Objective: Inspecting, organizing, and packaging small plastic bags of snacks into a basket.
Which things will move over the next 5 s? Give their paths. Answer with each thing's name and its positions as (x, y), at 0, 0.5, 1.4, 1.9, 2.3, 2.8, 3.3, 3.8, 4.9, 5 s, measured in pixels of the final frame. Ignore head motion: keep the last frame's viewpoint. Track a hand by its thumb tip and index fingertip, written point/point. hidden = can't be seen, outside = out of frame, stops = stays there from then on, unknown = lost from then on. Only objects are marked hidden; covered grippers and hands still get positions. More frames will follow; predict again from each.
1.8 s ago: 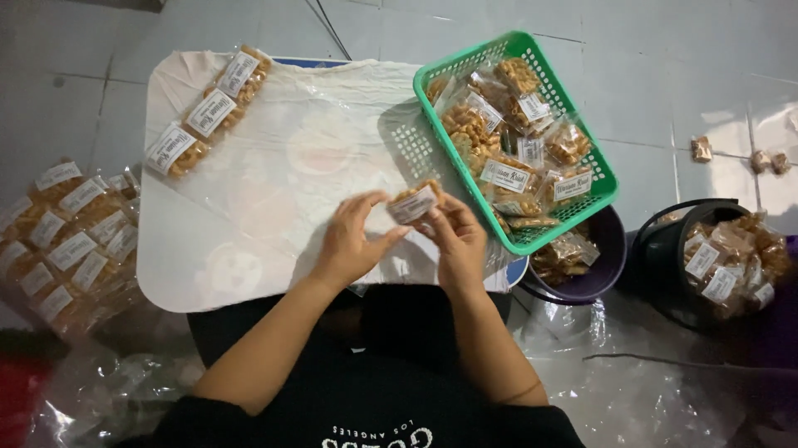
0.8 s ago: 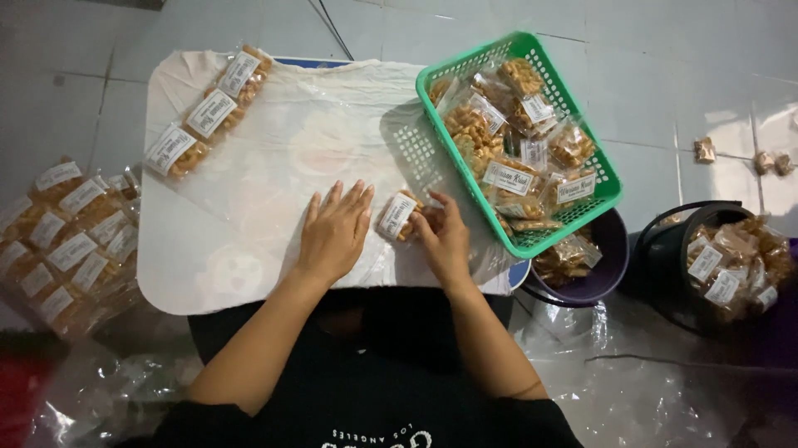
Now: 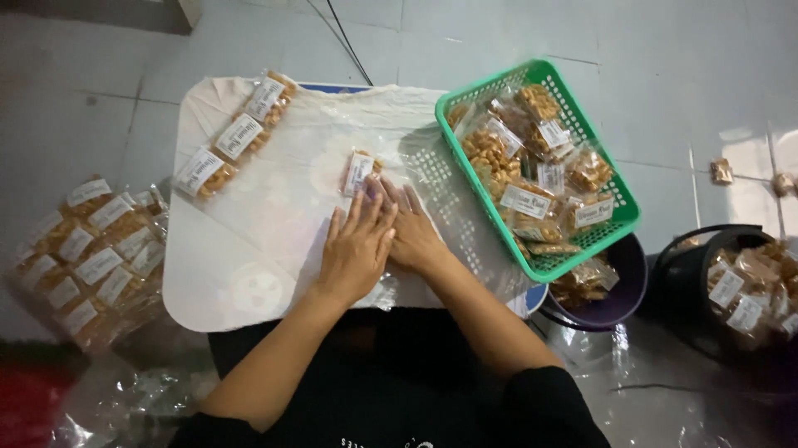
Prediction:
small labeled snack packet: (360, 174) (319, 134) (300, 112) (308, 109) (309, 111) (299, 118) stops
small labeled snack packet: (589, 169) (589, 169) (589, 169) (589, 169) (589, 169) (589, 169) (587, 167) (577, 165) (441, 235) (431, 241)
left hand: (392, 233)/(397, 206) (396, 225)/(402, 200) (360, 171)/(352, 149) (326, 145)/(314, 106) (326, 141)/(315, 108) (330, 153)/(316, 112) (401, 231)/(387, 184) (417, 246)/(399, 202) (463, 277)/(454, 221) (450, 268)/(442, 237)
right hand: (375, 235)/(364, 202) (325, 201)/(318, 163) (300, 175)/(292, 139) (300, 178)/(294, 148) (307, 184)/(308, 142) (439, 280)/(427, 244) (595, 180)/(617, 170) (570, 162)/(577, 163) (469, 238)/(479, 218) (461, 242)/(473, 216)

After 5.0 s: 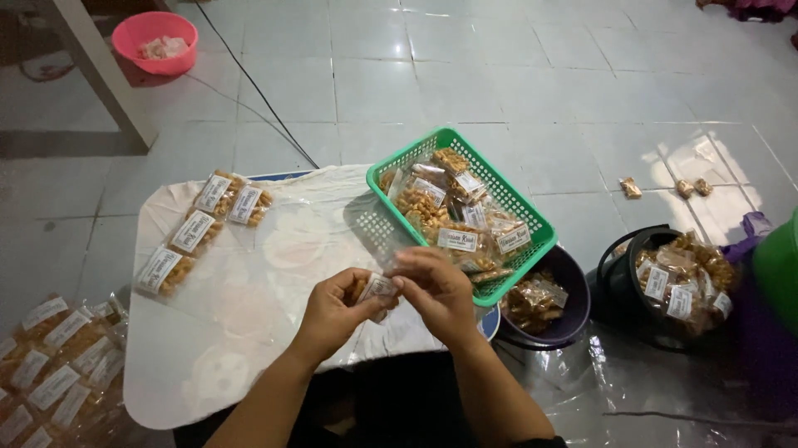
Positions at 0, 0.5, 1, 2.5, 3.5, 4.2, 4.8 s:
small labeled snack packet: (377, 290) (376, 277) (346, 288) (365, 308) (369, 317) (378, 304) (351, 300)
left hand: (392, 309)/(381, 283) (382, 291)/(366, 273) (354, 301)/(341, 283) (369, 325)/(351, 276) (366, 327)/(345, 265) (342, 307)/(342, 283) (336, 299)/(340, 276)
right hand: (392, 283)/(396, 258) (393, 268)/(398, 237) (504, 232)/(571, 284) (370, 316)/(371, 282) (382, 317)/(381, 289) (393, 307)/(390, 299) (365, 315)/(360, 297)

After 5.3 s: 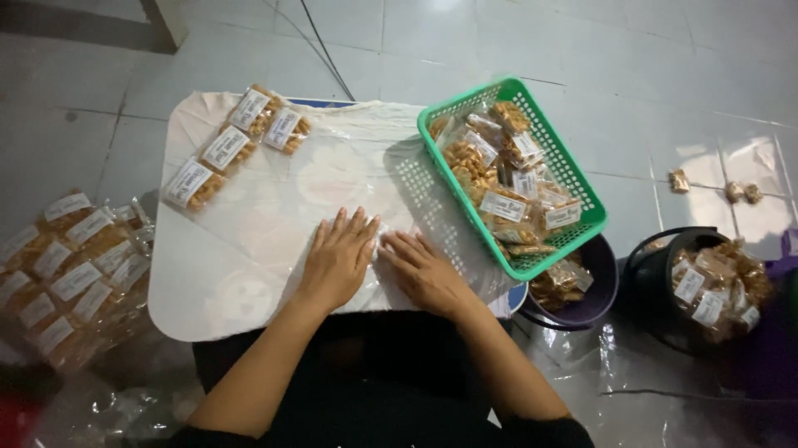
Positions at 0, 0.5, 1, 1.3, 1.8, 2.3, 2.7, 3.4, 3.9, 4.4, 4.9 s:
small labeled snack packet: (341, 219) (297, 188) (269, 166) (268, 157) (276, 151) (275, 150) (271, 160) stops
left hand: (372, 243)/(378, 218) (377, 241)/(383, 213) (381, 240)/(388, 210) (379, 239)/(382, 212) (306, 188)/(283, 156) (306, 190)/(277, 155) (305, 190)/(273, 153) (314, 198)/(279, 160) (311, 198)/(275, 162) (359, 236)/(333, 202) (361, 236)/(335, 204)
right hand: (398, 276)/(380, 251) (326, 238)/(311, 209) (290, 223)/(281, 181) (292, 209)/(283, 172) (298, 185)/(294, 150) (307, 172)/(298, 135) (306, 201)/(286, 175) (319, 215)/(309, 185) (463, 264)/(451, 242) (514, 204)/(528, 184) (523, 199)/(526, 184)

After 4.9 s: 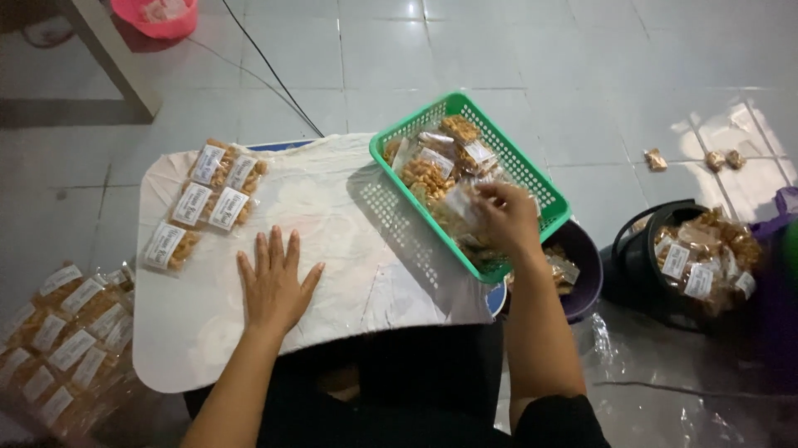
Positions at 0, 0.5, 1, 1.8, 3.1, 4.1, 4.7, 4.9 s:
small labeled snack packet: (464, 207) (475, 194) (465, 204) hidden (453, 207) stops
small labeled snack packet: (459, 128) (459, 128) (459, 128) (417, 177) (355, 263) (392, 270) (340, 281) (317, 276)
left hand: (320, 264)/(294, 237) (320, 264)/(293, 236) (320, 264)/(293, 236) (331, 242)/(309, 209) (343, 259)/(344, 260) (342, 279)/(332, 253) (332, 272)/(332, 244) (334, 271)/(333, 242)
right hand: (473, 205)/(474, 190) (485, 194)/(494, 184) (479, 191)/(484, 173) (434, 203)/(432, 188) (374, 272)/(383, 234) (407, 272)/(409, 266) (351, 278)/(345, 272) (355, 286)/(342, 285)

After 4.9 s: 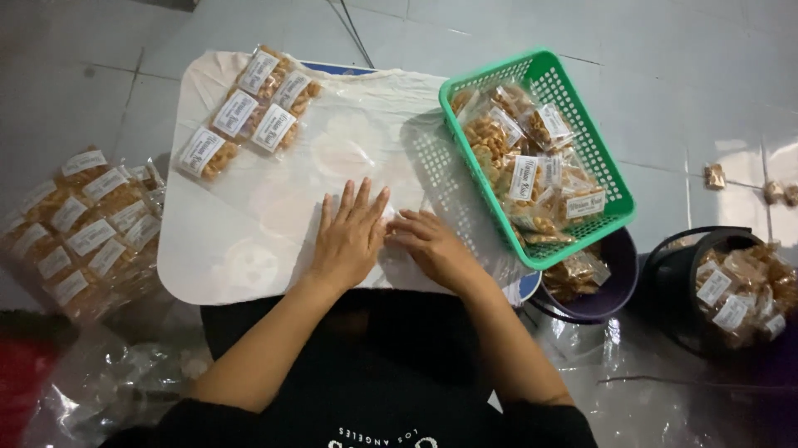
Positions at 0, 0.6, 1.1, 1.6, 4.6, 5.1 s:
small labeled snack packet: (360, 223) (291, 193) (252, 176) (244, 171) (245, 186) (245, 186)
small labeled snack packet: (550, 126) (550, 126) (550, 126) (550, 126) (553, 147) (595, 173)
left hand: (383, 222)/(387, 191) (387, 219)/(392, 186) (386, 218)/(393, 184) (354, 200)/(352, 168) unknown
right hand: (402, 242)/(389, 238) (357, 218)/(342, 210) (298, 212)/(287, 203) (267, 187)/(258, 179) (532, 162)/(564, 156) (571, 182)/(601, 182)

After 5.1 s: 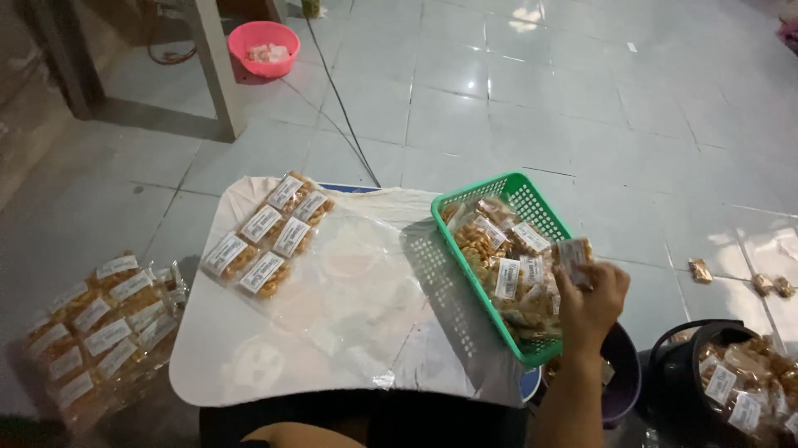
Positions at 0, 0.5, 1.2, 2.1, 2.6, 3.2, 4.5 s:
small labeled snack packet: (574, 261) (543, 273) (440, 309) (415, 341) (412, 315) (435, 336) (378, 252)
right hand: (556, 269)/(582, 269) (536, 287)/(540, 277) (463, 293)/(470, 262) (425, 337)/(428, 322) (431, 317)/(443, 301) (448, 345)/(452, 333) (391, 304)/(379, 278)

